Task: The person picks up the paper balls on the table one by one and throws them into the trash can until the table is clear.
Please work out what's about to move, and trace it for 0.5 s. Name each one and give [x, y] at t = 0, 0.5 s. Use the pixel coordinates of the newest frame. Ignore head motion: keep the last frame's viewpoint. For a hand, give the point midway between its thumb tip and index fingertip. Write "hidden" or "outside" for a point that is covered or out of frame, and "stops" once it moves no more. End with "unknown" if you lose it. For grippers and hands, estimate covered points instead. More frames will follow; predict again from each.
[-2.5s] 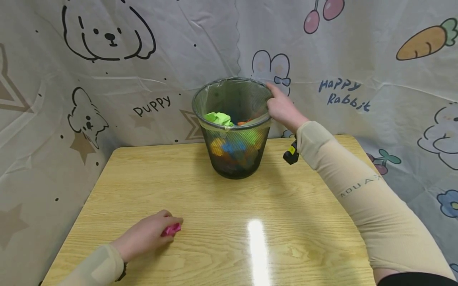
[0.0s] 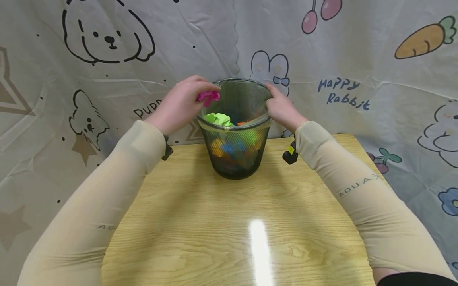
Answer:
pink paper ball: [208, 97] [228, 95]
left hand: [210, 96] [227, 96]

